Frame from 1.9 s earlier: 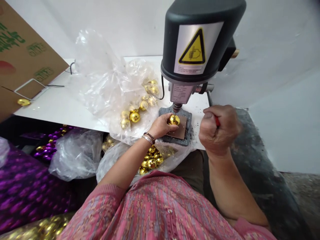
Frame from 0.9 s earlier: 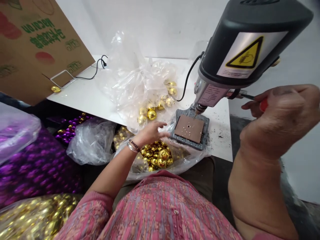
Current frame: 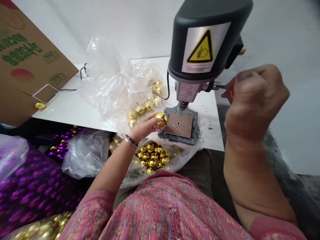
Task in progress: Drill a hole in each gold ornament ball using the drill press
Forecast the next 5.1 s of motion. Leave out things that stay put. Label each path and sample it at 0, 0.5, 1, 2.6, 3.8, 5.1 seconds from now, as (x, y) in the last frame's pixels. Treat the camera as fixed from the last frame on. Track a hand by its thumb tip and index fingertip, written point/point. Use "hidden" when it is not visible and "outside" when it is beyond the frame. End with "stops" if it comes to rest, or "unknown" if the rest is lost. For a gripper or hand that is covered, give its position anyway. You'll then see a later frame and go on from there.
drill press feed lever with red handle: (230, 91) (241, 48) hidden (235, 85) (231, 91) hidden
gold ornament ball: (161, 119) (174, 117) (179, 119) (177, 122) hidden hidden
gold ornament ball: (133, 123) (133, 123) (133, 123) (133, 123) (138, 125) (168, 115)
left hand: (162, 117)/(162, 114) (178, 119)/(173, 116) (181, 126)/(178, 115) (181, 127)/(177, 121) (131, 129)/(133, 122) (173, 118)/(170, 112)
right hand: (244, 71)/(232, 88) (257, 3)/(237, 36) unknown

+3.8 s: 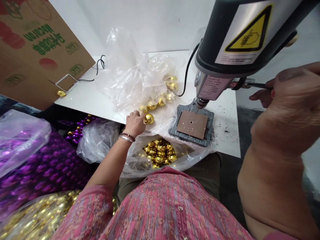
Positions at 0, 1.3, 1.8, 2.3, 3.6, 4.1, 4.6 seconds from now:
drill press feed lever with red handle: (269, 89) hidden hidden hidden (258, 99) (273, 90) (270, 93)
gold ornament ball: (149, 119) (182, 112) (188, 116) (192, 119) (194, 119) (162, 152) hidden
left hand: (142, 123)/(144, 116) (187, 116)/(183, 109) (192, 122)/(190, 112) (194, 126)/(194, 112) (196, 126)/(196, 116) (163, 124)/(164, 123) (140, 113)/(144, 107)

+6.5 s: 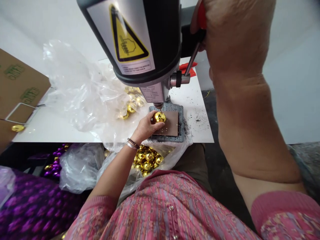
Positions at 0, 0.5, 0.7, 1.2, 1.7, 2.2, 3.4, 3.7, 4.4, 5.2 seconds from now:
drill press feed lever with red handle: (201, 27) (201, 32) (201, 34) (203, 43) (198, 111) (190, 108) (203, 78) (201, 81) (199, 84) (203, 28)
gold ornament ball: (124, 114) (124, 114) (124, 114) (124, 114) (124, 114) (124, 114) (122, 113) (124, 114) (142, 120) (150, 119)
left hand: (163, 123)/(159, 113) (164, 124)/(164, 110) (165, 126)/(166, 111) (169, 124)/(165, 112) (169, 125)/(168, 113) (169, 124)/(168, 114) (124, 116)/(125, 110) (128, 115)/(127, 112) (142, 118)/(142, 118) (153, 118)/(154, 117)

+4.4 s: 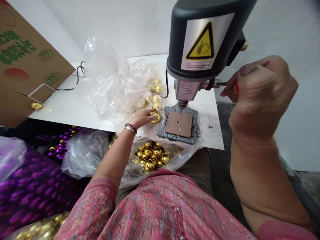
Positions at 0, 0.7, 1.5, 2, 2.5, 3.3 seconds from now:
drill press feed lever with red handle: (234, 87) (245, 43) (243, 74) (242, 98) (224, 115) (236, 79)
gold ornament ball: (155, 117) (167, 116) (179, 119) (179, 119) (179, 119) (170, 134)
left hand: (157, 115)/(155, 115) (171, 116)/(169, 115) (180, 125)/(179, 114) (182, 126)/(182, 115) (182, 126)/(181, 118) (172, 140)/(172, 130)
right hand: (244, 68)/(234, 83) outside/(251, 26) unknown

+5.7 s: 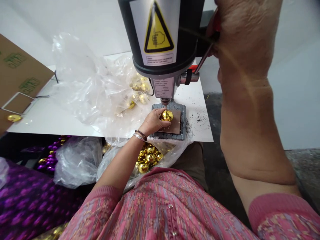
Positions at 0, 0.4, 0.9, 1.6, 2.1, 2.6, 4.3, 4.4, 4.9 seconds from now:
drill press feed lever with red handle: (215, 35) (209, 102) (201, 111) (211, 76) (202, 79) (206, 81) (214, 60) (218, 34) (215, 29)
gold ornament ball: (167, 117) (167, 117) (167, 117) (152, 139) hidden hidden hidden hidden hidden
gold ornament ball: hidden hidden hidden hidden (127, 102) (123, 103) (138, 115) (149, 115) (161, 115)
left hand: (169, 123)/(168, 111) (169, 123)/(170, 112) (169, 123)/(170, 115) (156, 147)/(158, 131) (125, 108)/(125, 104) (121, 108)/(120, 102) (138, 117)/(137, 112) (151, 119)/(152, 113) (165, 118)/(163, 113)
right hand: outside/(234, 3) (197, 96)/(199, 100) (193, 111)/(187, 108) (215, 57)/(209, 73) (210, 70)/(207, 81) (207, 78)/(203, 86) (231, 13)/(213, 57) outside/(213, 29) outside/(235, 4)

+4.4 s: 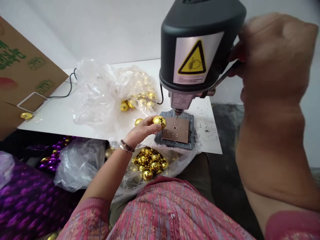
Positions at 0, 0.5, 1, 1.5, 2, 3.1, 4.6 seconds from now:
drill press feed lever with red handle: (238, 57) (235, 53) (236, 54) (224, 120) (216, 121) (231, 94) (236, 53)
gold ornament ball: (159, 122) (170, 123) (175, 124) (176, 125) (177, 124) hidden hidden
gold ornament ball: (139, 123) (139, 123) (139, 123) (139, 123) (139, 123) (137, 126) (177, 125)
left hand: (162, 126)/(162, 121) (174, 126)/(171, 121) (178, 132)/(176, 119) (178, 131)/(178, 121) (178, 131)/(178, 122) (139, 130)/(139, 121) (179, 131)/(177, 119)
right hand: (244, 23)/(234, 53) (274, 8)/(256, 35) outside/(251, 33) (213, 119)/(210, 119) (208, 125)/(205, 121) (247, 78)/(227, 97) outside/(251, 33)

